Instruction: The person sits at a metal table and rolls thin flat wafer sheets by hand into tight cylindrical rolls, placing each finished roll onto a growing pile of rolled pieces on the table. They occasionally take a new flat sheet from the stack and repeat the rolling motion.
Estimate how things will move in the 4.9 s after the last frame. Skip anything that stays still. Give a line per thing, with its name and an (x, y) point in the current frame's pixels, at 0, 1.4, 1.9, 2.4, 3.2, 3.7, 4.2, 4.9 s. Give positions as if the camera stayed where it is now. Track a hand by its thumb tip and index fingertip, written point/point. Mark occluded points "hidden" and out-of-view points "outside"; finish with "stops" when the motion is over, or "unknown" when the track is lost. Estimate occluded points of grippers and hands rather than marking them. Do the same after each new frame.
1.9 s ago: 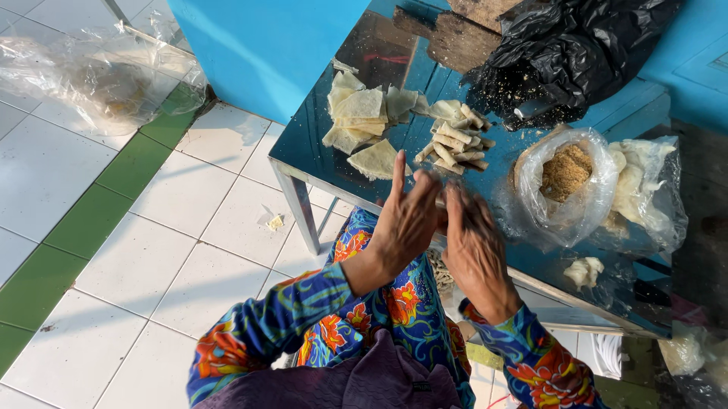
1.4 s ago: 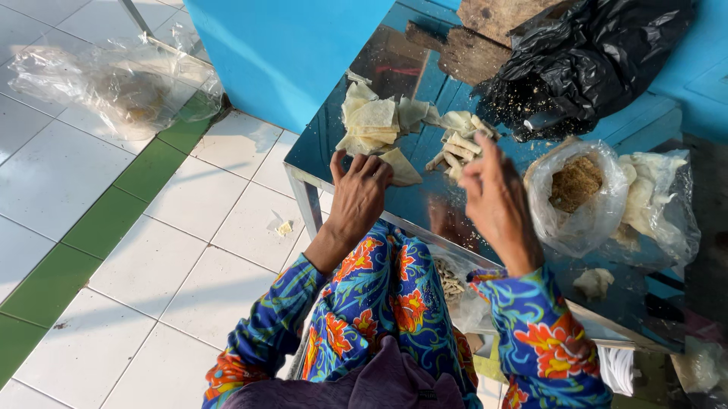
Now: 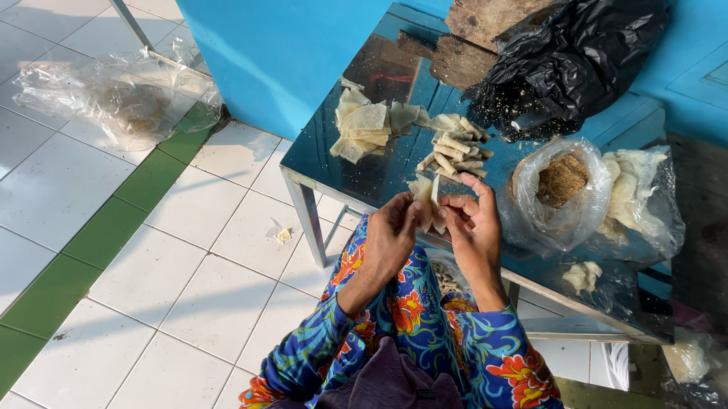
small stack of wafer sheets: (422, 202) (379, 170) stops
thin wafer sheet: (436, 195) (446, 217) (438, 217) (436, 213) (443, 221) (441, 221) (428, 225) (438, 213)
left hand: (424, 207)/(423, 204) (414, 240)/(431, 223) (414, 235)/(427, 221) (412, 235)/(427, 220) (415, 238)/(421, 227) (414, 235)/(416, 227) (414, 234)/(419, 225) (424, 227)/(423, 218)
right hand: (444, 210)/(461, 175) (601, 330)/(584, 301) (465, 228)/(434, 195) (468, 221)/(439, 195) (559, 197)/(544, 174) (545, 183)/(554, 156) (433, 221)/(438, 205) (458, 235)/(448, 211)

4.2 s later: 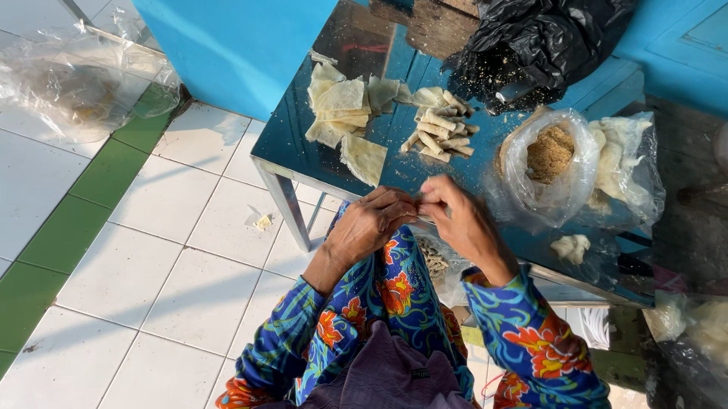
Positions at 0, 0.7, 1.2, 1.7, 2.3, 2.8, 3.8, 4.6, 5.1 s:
small stack of wafer sheets: (363, 159) (363, 159) (363, 159) (363, 159) (363, 159) (363, 159) (369, 147) (402, 172) (382, 168)
thin wafer sheet: (421, 211) (431, 199) (433, 196) (441, 201) (436, 199) hidden hidden hidden hidden
left hand: (408, 223)/(412, 213) (417, 214)/(416, 205) (413, 228)/(425, 205) (423, 206)/(427, 200) (427, 196)/(430, 192) (422, 203)/(427, 188) (374, 170)/(375, 167) (392, 184)/(396, 166) (372, 192)/(371, 169)
right hand: (426, 206)/(430, 189) (452, 220)/(442, 197) (448, 220)/(441, 204) (443, 206)/(448, 150) (447, 203)/(442, 149) (444, 197)/(446, 155) (448, 152)/(454, 108) (423, 169)/(419, 132) (462, 176)/(455, 142)

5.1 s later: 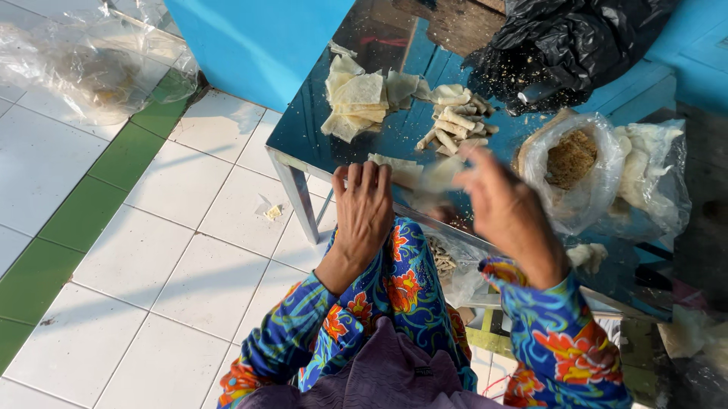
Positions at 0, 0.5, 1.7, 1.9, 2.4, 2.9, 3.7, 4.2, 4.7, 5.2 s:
thin wafer sheet: (441, 175) (452, 212) (442, 211) (449, 215) (449, 218) (441, 220) (448, 208) stops
left hand: (383, 193)/(383, 170) (420, 230)/(438, 212) (417, 228)/(431, 215) (417, 230)/(430, 218) (420, 230)/(427, 219) (421, 228)/(428, 217) (423, 230)/(436, 212) (426, 231)/(443, 215) (436, 221)/(441, 209) (440, 202)/(440, 201)
right hand: (475, 183)/(471, 148) (600, 292)/(583, 252) (467, 229)/(440, 210) (553, 214)/(513, 193) (543, 154)/(567, 129) (447, 209)/(454, 184) (476, 231)/(462, 210) (455, 238)/(477, 189) (460, 217)/(464, 170) (462, 212)/(465, 151)

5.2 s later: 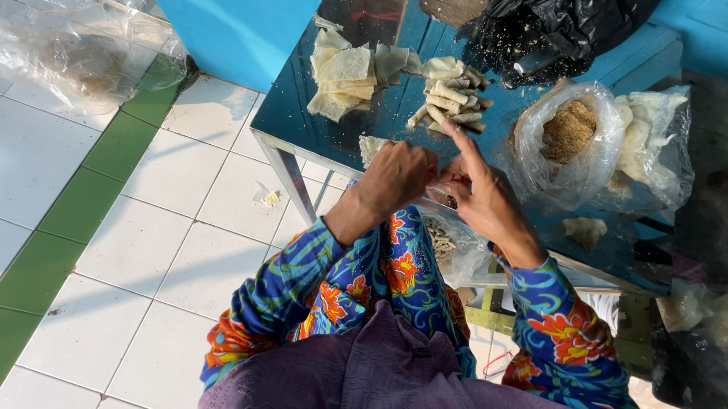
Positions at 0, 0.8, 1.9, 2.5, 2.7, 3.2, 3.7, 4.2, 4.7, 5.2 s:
thin wafer sheet: hidden hidden hidden (393, 158) (406, 149) (447, 172) (451, 182) (448, 182) (433, 178) (442, 181)
left hand: (428, 176)/(428, 175) (421, 195)/(425, 176) (374, 163)/(369, 132) (379, 156)/(377, 145) (388, 154)/(383, 141) (417, 200)/(422, 168) (423, 209)/(437, 189) (415, 207)/(432, 191) (409, 200)/(423, 184) (408, 202)/(422, 189)
right hand: (450, 186)/(451, 120) (455, 193)/(453, 149) (431, 126)/(441, 83) (411, 126)/(418, 63) (418, 158)/(448, 96) (485, 175)/(499, 124) (593, 282)/(581, 235) (548, 254)/(515, 216) (462, 177)/(446, 150) (580, 132)/(584, 98)

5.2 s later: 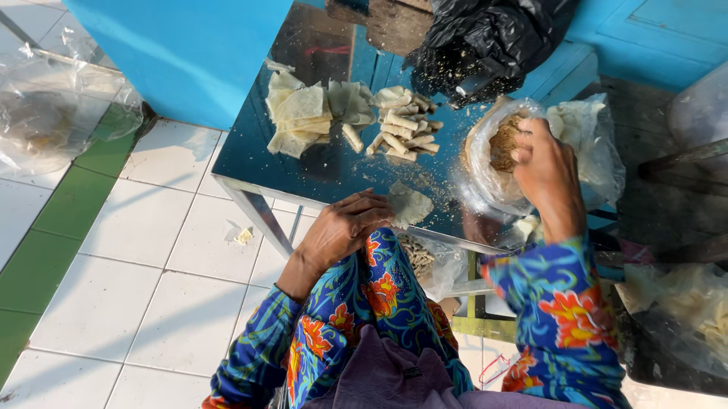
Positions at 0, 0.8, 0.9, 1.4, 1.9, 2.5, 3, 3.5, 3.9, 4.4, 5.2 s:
thin wafer sheet: (408, 204) (403, 201) (397, 209) (400, 193) (407, 180) (405, 165) (401, 148) (399, 131) (405, 141) (411, 149) (406, 130)
left hand: (380, 229)/(391, 214) (380, 225)/(386, 211) (379, 222)/(386, 209) (384, 210)/(386, 200) (386, 212)/(396, 185) (382, 197)/(392, 173) (386, 170)/(394, 152) (392, 162)/(397, 139) (395, 148)/(397, 137) (396, 156)/(399, 147) (398, 146)/(394, 111)
right hand: (524, 147)/(521, 117) (420, 188)/(426, 156) (400, 200)/(403, 172) (425, 211)/(421, 182) (427, 206)/(417, 182) (429, 178)/(424, 135) (412, 177)/(416, 121) (410, 159)/(409, 110) (415, 147)/(416, 101) (420, 153)/(419, 114) (419, 164)/(413, 104)

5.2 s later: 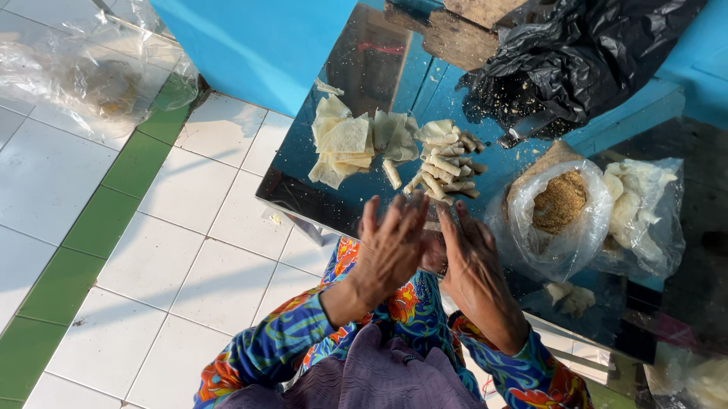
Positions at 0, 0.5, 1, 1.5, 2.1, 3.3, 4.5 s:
thin wafer sheet: (432, 226) (454, 168) hidden hidden hidden hidden hidden
folded bunch of wafer sheets: (347, 142) (356, 149) (393, 186) (419, 246) (501, 225) (405, 231) (405, 214)
left hand: (422, 237)/(423, 204) (360, 151)/(357, 135) (377, 180)/(382, 162) (367, 254)/(409, 213) (330, 247)/(362, 209) (392, 258)/(401, 228) (412, 231)/(396, 187)
right hand: (440, 259)/(441, 207) (468, 177)/(482, 134) (422, 214)/(453, 156) (433, 271)/(448, 229) (519, 247)/(544, 213) (421, 272)/(445, 226) (508, 237)/(529, 202)

